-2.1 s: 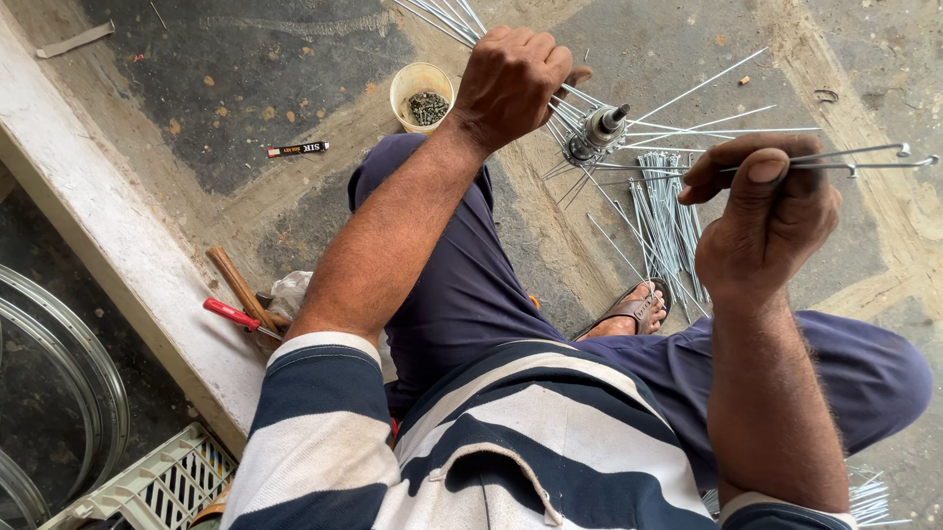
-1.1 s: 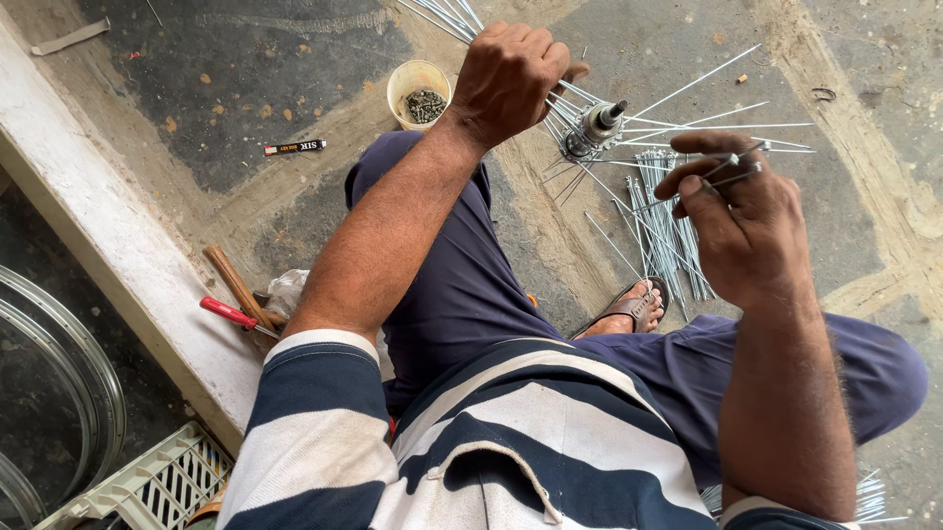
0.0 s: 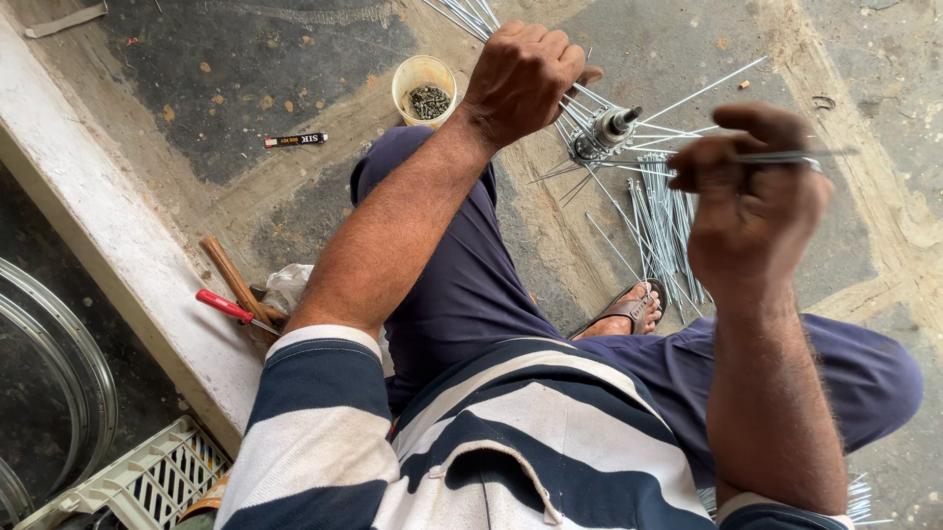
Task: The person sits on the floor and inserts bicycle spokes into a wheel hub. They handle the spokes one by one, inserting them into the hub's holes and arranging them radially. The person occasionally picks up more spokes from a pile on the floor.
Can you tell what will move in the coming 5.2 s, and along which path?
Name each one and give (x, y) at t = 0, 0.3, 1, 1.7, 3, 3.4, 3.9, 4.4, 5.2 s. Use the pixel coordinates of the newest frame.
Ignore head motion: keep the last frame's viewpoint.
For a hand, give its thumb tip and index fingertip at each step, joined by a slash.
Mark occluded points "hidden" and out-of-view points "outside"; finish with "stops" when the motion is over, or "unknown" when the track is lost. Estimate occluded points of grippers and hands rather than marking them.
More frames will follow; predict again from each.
metal wheel hub with spokes: (604, 134) (607, 134) (604, 135) (600, 134) (651, 190) (649, 192) (662, 182) (665, 119) (604, 176)
small bunch of steel spokes: (744, 159) (709, 117) (782, 117) hidden hidden hidden hidden hidden hidden
left hand: (601, 73)/(552, 79) (602, 73)/(552, 80) (599, 74)/(550, 80) (597, 74)/(547, 79) (754, 140)/(724, 104) (777, 140)/(757, 109) (790, 134)/(747, 88) (741, 28)/(685, 5) (563, 155)/(580, 133)
right hand: (712, 131)/(714, 117) (676, 147)/(676, 125) (716, 115)/(716, 109) (654, 142)/(687, 94) (720, 165)/(662, 114) (665, 147)/(660, 142) (688, 173)/(659, 130) (647, 237)/(582, 197) (770, 167)/(768, 206)

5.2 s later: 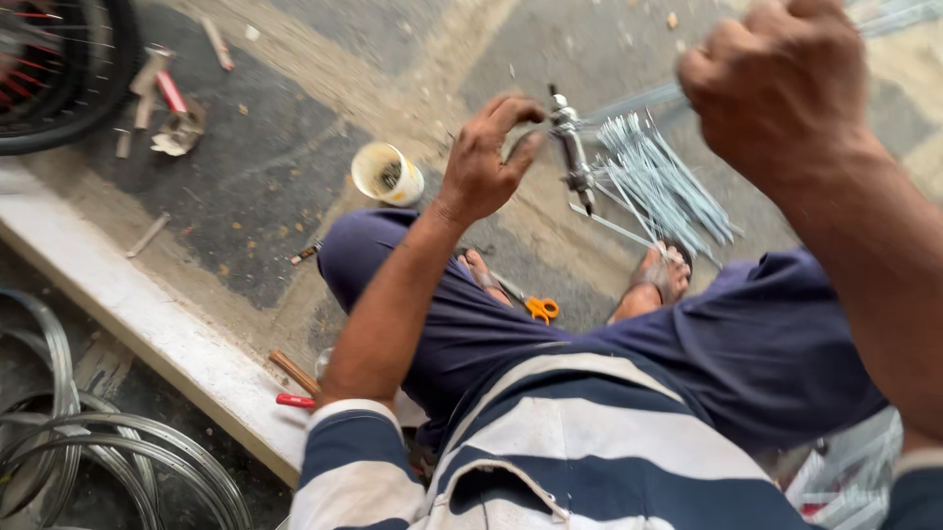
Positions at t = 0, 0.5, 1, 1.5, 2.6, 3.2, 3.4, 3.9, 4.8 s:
metal wheel hub with spokes: (572, 150) (522, 153) (506, 127) (498, 111) (498, 100) (497, 103) (497, 111) (513, 133) (533, 153)
handful of steel spokes: hidden hidden hidden hidden (642, 211) (636, 139) (662, 134) (714, 94) (700, 144)
left hand: (538, 149)/(543, 124) (591, 161)/(561, 116) (580, 124)/(558, 114) (530, 58)/(513, 80) (532, 60)/(518, 72) (532, 55)/(516, 71) (531, 61)/(517, 79) (512, 60)/(505, 93) (509, 74)/(524, 100)
right hand: (717, 60)/(737, 94) (645, 53)/(669, 92) (606, 23)/(627, 41) (625, 177)/(649, 151) (642, 210)/(643, 214) (618, 139)/(611, 141) (650, 130)/(644, 132) (695, 89)/(686, 98) (649, 148)/(638, 146)

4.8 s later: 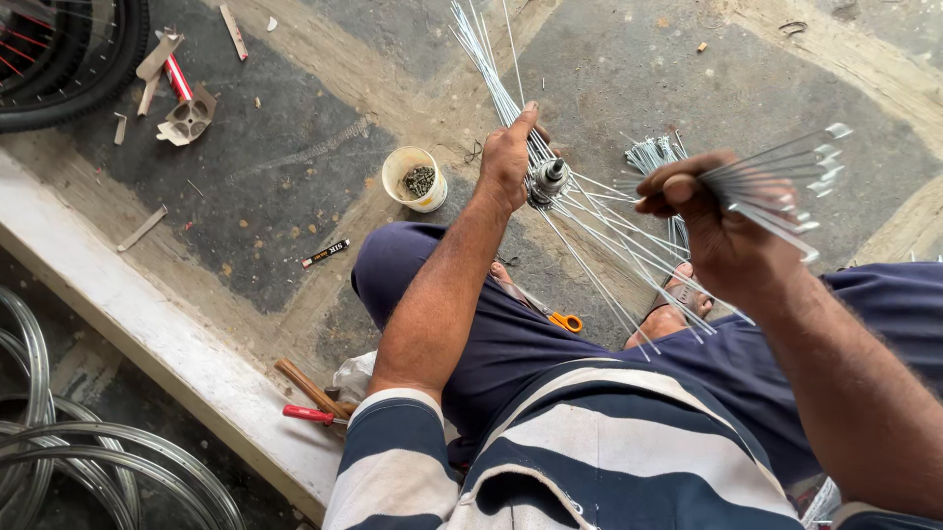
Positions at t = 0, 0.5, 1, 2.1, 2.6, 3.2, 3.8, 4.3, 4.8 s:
metal wheel hub with spokes: (547, 181) (549, 186) (554, 189) (555, 167) (553, 166) (553, 165) (553, 166) (554, 162) (555, 158)
handful of steel spokes: (719, 185) (746, 182) (645, 148) (717, 145) (696, 146) (675, 171) (673, 89) (617, 56) (620, 100)
left hand: (529, 107)/(541, 132) (538, 110)/(550, 135) (553, 117)/(557, 133) (530, 106)/(535, 117) (528, 104)/(533, 121) (526, 104)/(529, 122) (526, 107)/(532, 118) (526, 101)/(533, 112) (526, 96)/(534, 108)
right hand: (673, 186)/(661, 184) (700, 175)/(685, 177) (611, 148)/(606, 151) (676, 143)/(660, 143) (653, 145)/(642, 154) (635, 167)/(633, 176) (631, 93)/(627, 109) (591, 65)/(596, 82) (624, 131)/(596, 100)

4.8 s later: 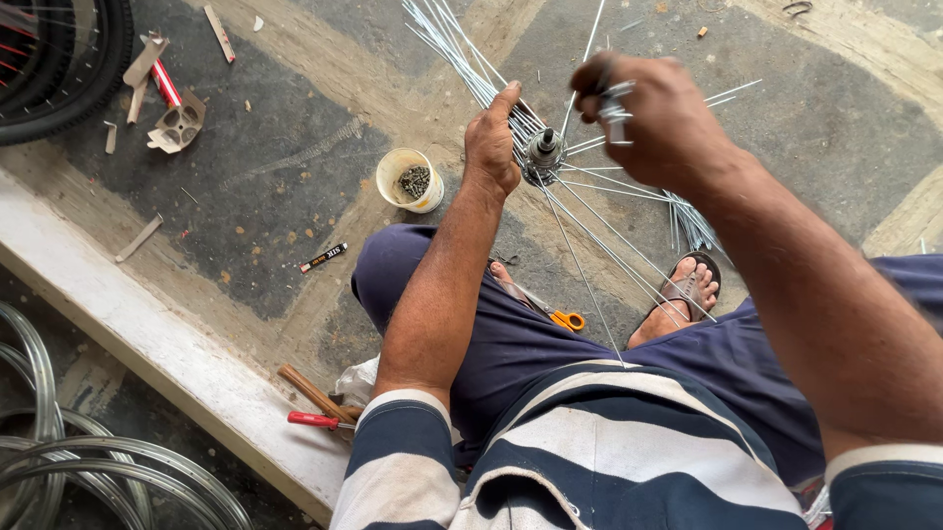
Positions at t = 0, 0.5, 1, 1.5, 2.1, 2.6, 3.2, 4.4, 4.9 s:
metal wheel hub with spokes: (542, 152) (549, 148) (548, 141) (550, 135) (553, 135) (554, 133) (555, 127) (555, 121) (559, 117)
handful of steel spokes: (604, 91) (625, 88) (676, 60) (685, 50) (648, 39) (654, 55) (646, 65) (705, 83) (651, 90)
left hand: (512, 90)/(520, 102) (517, 84)/(525, 92) (508, 77)/(515, 91) (506, 73)/(513, 99) (509, 72)/(515, 98) (509, 71)/(519, 98) (508, 66)/(517, 95) stops
right hand: (609, 123)/(580, 92) (601, 92)/(595, 89) (649, 56)/(630, 72) (652, 52)/(641, 75) (614, 35)/(605, 46) (610, 45)/(611, 54) (607, 66)/(605, 76) (685, 73)/(683, 69) (622, 79)/(623, 72)

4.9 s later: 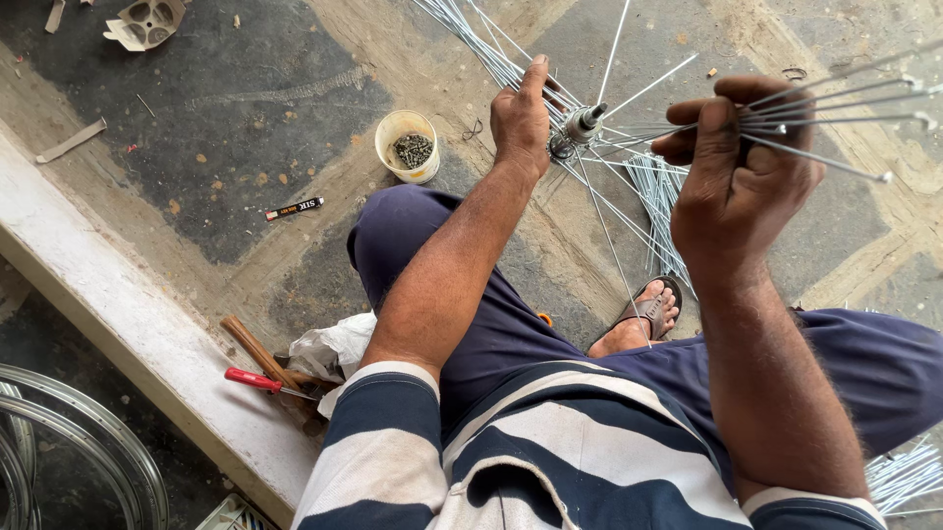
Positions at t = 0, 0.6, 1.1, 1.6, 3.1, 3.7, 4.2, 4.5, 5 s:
handful of steel spokes: (741, 119) (752, 88) (746, 78) (731, 75) (780, 116) (760, 131) (766, 137) (711, 134) (689, 123)
right hand: (720, 102)/(714, 96) (738, 72)/(707, 90) (726, 60)/(699, 86) (710, 69)/(690, 65) (750, 107)/(728, 109) (734, 111)/(715, 113) (740, 115)/(722, 119) (681, 120)/(669, 123) (657, 109)/(647, 120)

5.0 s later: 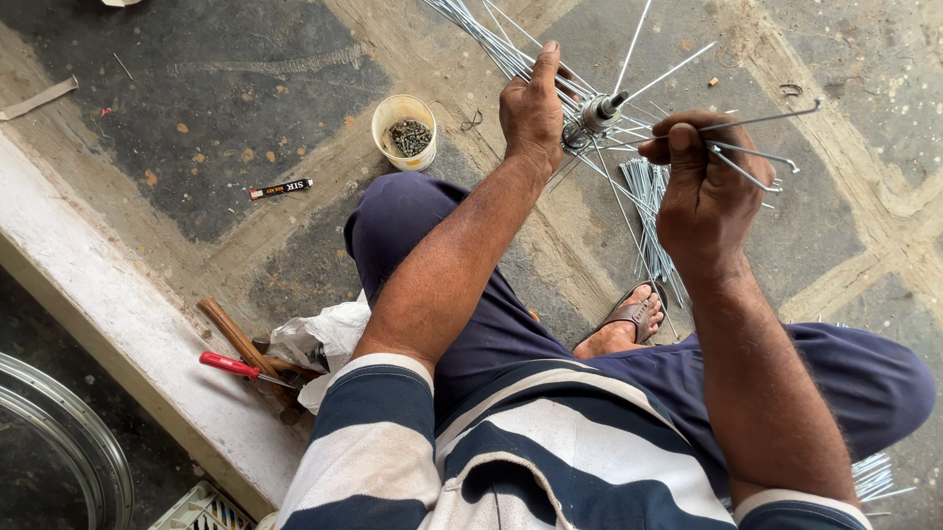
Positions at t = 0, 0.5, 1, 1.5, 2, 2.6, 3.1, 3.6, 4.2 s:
metal wheel hub with spokes: (592, 119) (590, 120) (588, 119) (591, 115) (592, 114) (595, 114) (597, 116) (587, 114) (603, 173)
handful of steel spokes: (706, 140) (707, 132) (682, 134) (841, 218) (834, 243) (787, 214) (769, 163) (708, 160) outside
left hand: (549, 50)/(556, 83) (547, 50)/(554, 80) (544, 49)/(557, 79) (545, 42)/(557, 76) (546, 41)/(549, 81) (547, 41)/(557, 75) (548, 43)/(560, 75) (541, 45)/(551, 74) (629, 81)/(635, 82)
right hand: (677, 122)/(664, 132) (680, 118)/(668, 127) (673, 124)/(662, 121) (859, 219)/(811, 211) (831, 248)/(789, 223) (768, 214)/(735, 199) (738, 144)/(722, 150) (687, 155)/(679, 139) outside

